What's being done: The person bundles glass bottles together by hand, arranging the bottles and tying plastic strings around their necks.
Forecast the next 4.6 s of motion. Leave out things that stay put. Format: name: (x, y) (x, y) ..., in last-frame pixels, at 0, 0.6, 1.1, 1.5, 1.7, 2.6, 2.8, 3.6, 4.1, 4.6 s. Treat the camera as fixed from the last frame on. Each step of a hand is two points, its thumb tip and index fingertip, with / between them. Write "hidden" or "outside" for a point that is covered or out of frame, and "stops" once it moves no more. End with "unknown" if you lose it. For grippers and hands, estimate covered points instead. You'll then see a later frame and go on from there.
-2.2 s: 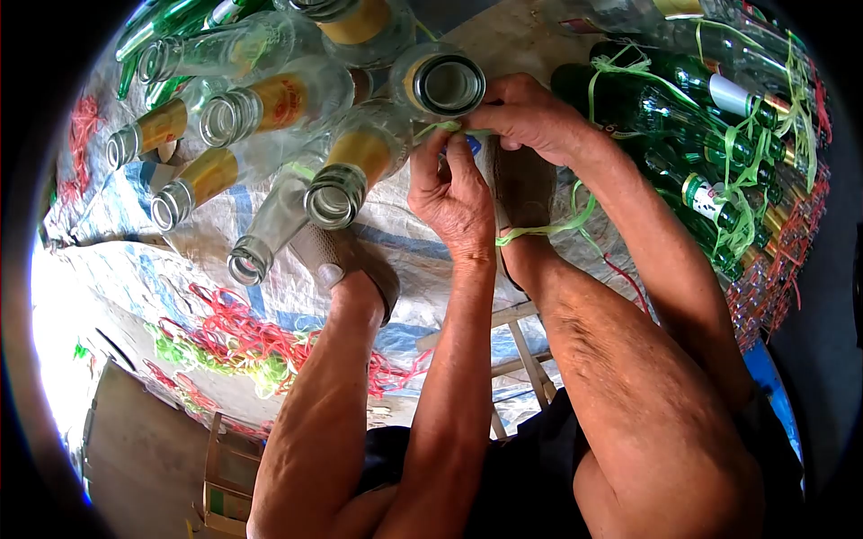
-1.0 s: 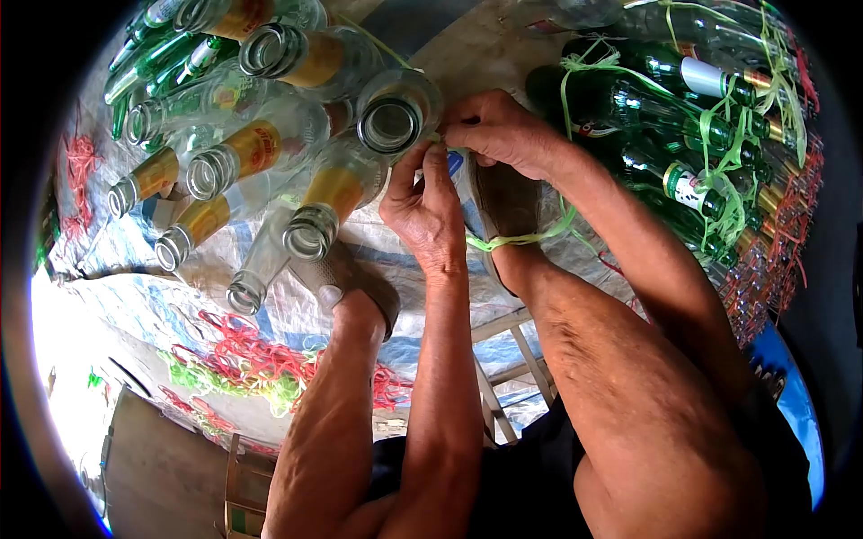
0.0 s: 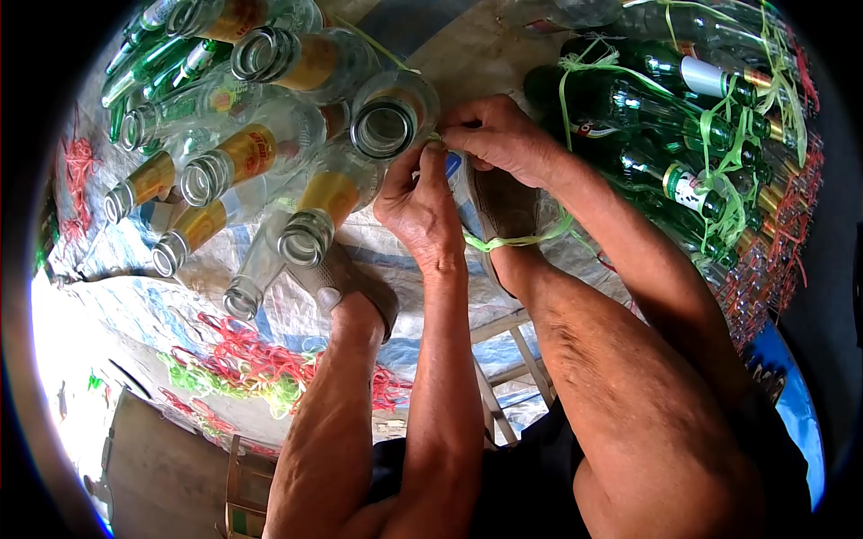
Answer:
green plastic string: (507, 243) (507, 242) (505, 242) (506, 243) (506, 244) (507, 245) (506, 244) (499, 246) (494, 247) (490, 248)
left hand: (433, 149)/(425, 138) (434, 148)/(436, 143) (430, 142)/(440, 142) (432, 135)/(441, 139) (433, 138)/(442, 142) (434, 139)/(438, 145) (432, 139)/(440, 144) (435, 145)/(439, 154) (425, 151)/(431, 160) (423, 152)/(427, 171)
right hand: (441, 138)/(444, 147) (444, 136)/(439, 131) (447, 136)/(444, 132) (451, 131)/(449, 125) (448, 128)/(442, 123) (447, 131)/(449, 140) (446, 131)/(451, 145) (444, 131)/(447, 145) (441, 116)/(443, 125) (444, 110)/(445, 132)

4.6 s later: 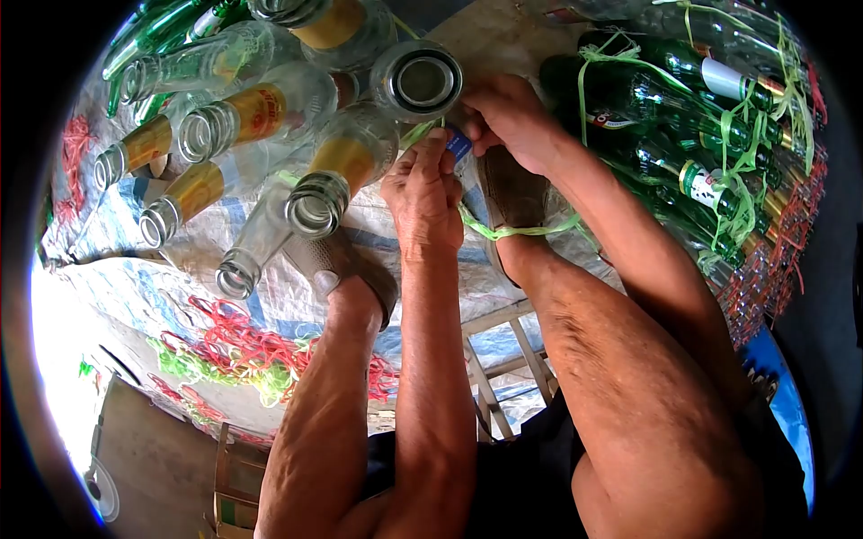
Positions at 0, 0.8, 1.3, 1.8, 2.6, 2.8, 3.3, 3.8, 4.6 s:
green plastic string: (502, 233) (499, 231) (501, 233) (495, 236) (503, 218) (536, 221) (479, 124) (482, 141) (509, 214)
left hand: (438, 130)/(441, 150) (435, 134)/(434, 161) (438, 137)/(445, 149) (448, 147)/(471, 155) (424, 164)/(441, 162) (420, 163)/(435, 162) (405, 191)/(418, 185) (390, 231)/(385, 226) (374, 191)/(328, 172)
right hand: (462, 89)/(461, 112) (459, 84)/(453, 97) (457, 78)/(449, 94) (454, 137)/(460, 153) (475, 134)/(482, 137) (487, 128)/(494, 134) (515, 143)/(520, 141) (577, 195)/(583, 191) (602, 254)/(603, 215)

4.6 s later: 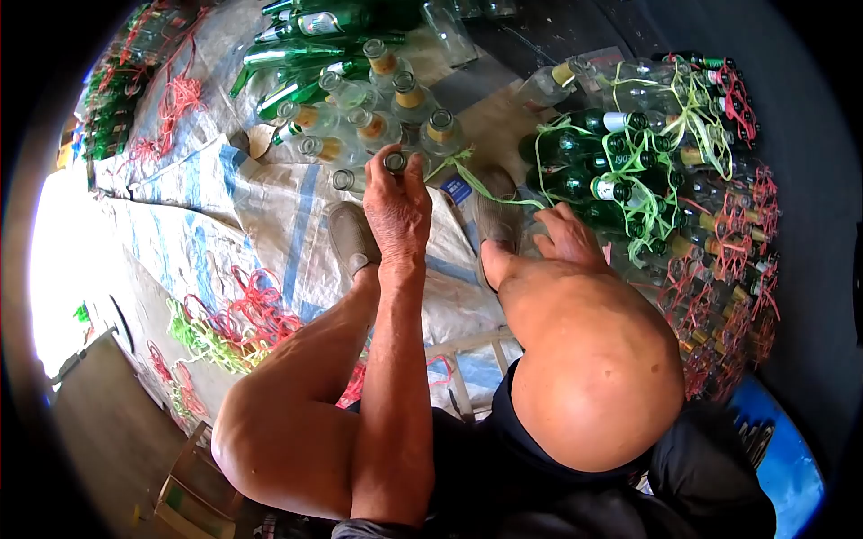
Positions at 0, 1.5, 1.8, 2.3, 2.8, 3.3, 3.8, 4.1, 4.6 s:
clear bottle with gold neck label: (398, 162) (424, 183) (424, 190) (423, 189) (422, 187) (417, 187) (413, 188) (417, 191) (422, 192)
left hand: (417, 157)/(400, 150) (410, 169)/(389, 161) (410, 173)/(388, 165) (411, 175)/(391, 165) (410, 167)/(389, 165) (406, 163)/(388, 165) (405, 165)/(386, 166) (405, 167)/(386, 166) (412, 171)/(390, 166)
right hand: (541, 238)/(541, 215) (336, 97)/(328, 76) (333, 96)/(322, 76) (334, 95)/(322, 76) (334, 87)/(310, 70) (349, 93)/(332, 86) (339, 40)/(335, 33) (355, 27)/(369, 38) (368, 61)/(380, 67)

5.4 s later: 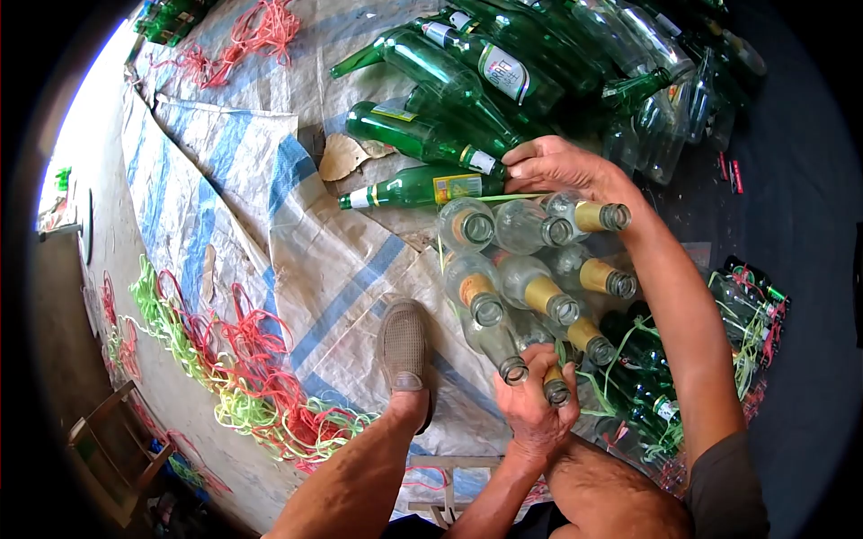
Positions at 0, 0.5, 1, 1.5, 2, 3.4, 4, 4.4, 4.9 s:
clear bottle with bare neck: (527, 226) (527, 226) (527, 226) (517, 226) (521, 210) (532, 198) stops
clear bottle with gold neck label: (538, 291) (538, 291) (538, 291) (538, 291) (538, 291) (532, 272) (543, 271) stops
left hand: (569, 364)/(555, 356) (568, 363)/(556, 356) (564, 367)/(552, 359) (563, 369)/(551, 362) (562, 371)/(551, 361) (564, 370)/(551, 360) (563, 370)/(553, 363) (566, 373)/(553, 361) (566, 384)/(556, 373)
right hand: (515, 170)/(506, 162) (519, 165)/(504, 160) (563, 264)/(571, 218) (538, 241)/(554, 221) (545, 225)/(556, 203) (559, 300)/(564, 283) (573, 299)/(579, 265) (714, 311)/(731, 295) (717, 311)/(726, 314)

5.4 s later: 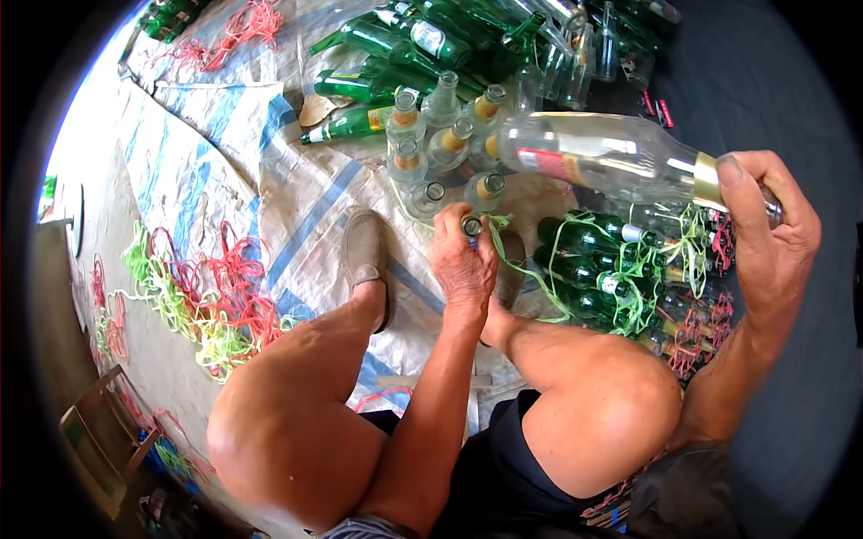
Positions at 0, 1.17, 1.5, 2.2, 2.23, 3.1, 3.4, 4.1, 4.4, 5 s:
green plastic string: (519, 268) (519, 268) (519, 268) (519, 268) (519, 268) (519, 268) (497, 233) (507, 222) (512, 220) (510, 204)
clear bottle with gold neck and red label: (607, 155) (455, 173) (450, 175) (446, 177) (445, 177) (455, 177) stops
left hand: (482, 219)/(469, 208) (482, 217)/(464, 205) (482, 217)/(465, 207) (484, 226)/(468, 201) (484, 227)/(467, 201) (486, 220)/(472, 202) (485, 224)/(467, 199) (510, 242)/(500, 218) (520, 237)/(494, 199) (524, 207)/(493, 171)
right hand: (724, 162)/(723, 176) (464, 160)/(496, 153) (456, 169)/(481, 162) (440, 181)/(460, 166) (440, 180)/(460, 165) (545, 180)/(545, 182) (502, 245)/(509, 225) (517, 230)/(523, 238) (529, 226)/(537, 232) (521, 200)/(537, 198)

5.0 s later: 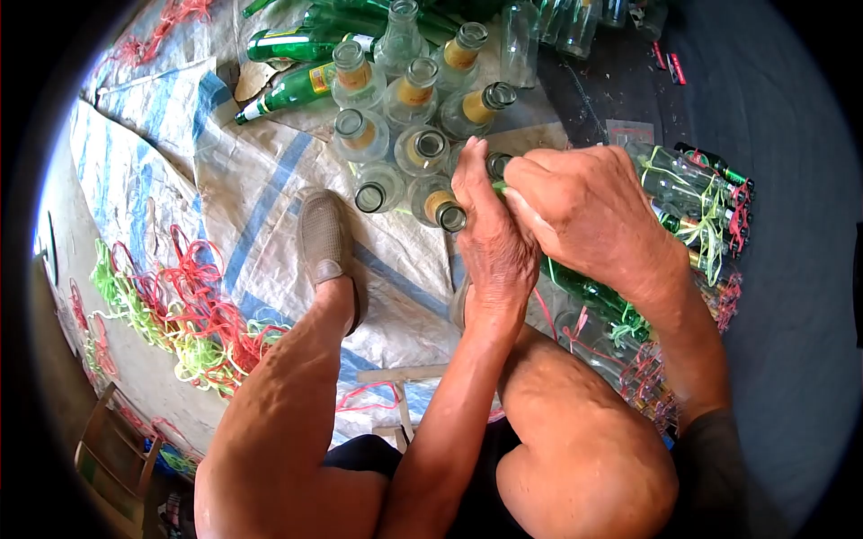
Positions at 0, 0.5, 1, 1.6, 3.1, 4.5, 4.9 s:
green plastic string: (500, 189) (486, 151) (501, 152) (523, 193) (527, 267) (390, 134) (335, 124)
left hand: (521, 192)/(475, 143) (504, 178)/(480, 144) (499, 182)/(480, 145) (501, 182)/(474, 143) (496, 254)/(503, 237) (386, 246)/(425, 251) (363, 235)/(407, 244)
right hand: (519, 193)/(544, 191) (504, 143)/(526, 138) (526, 152)/(537, 157) (540, 224)/(548, 229) (554, 279)/(556, 274) (445, 17)/(440, 24) (337, 15)/(354, 10)

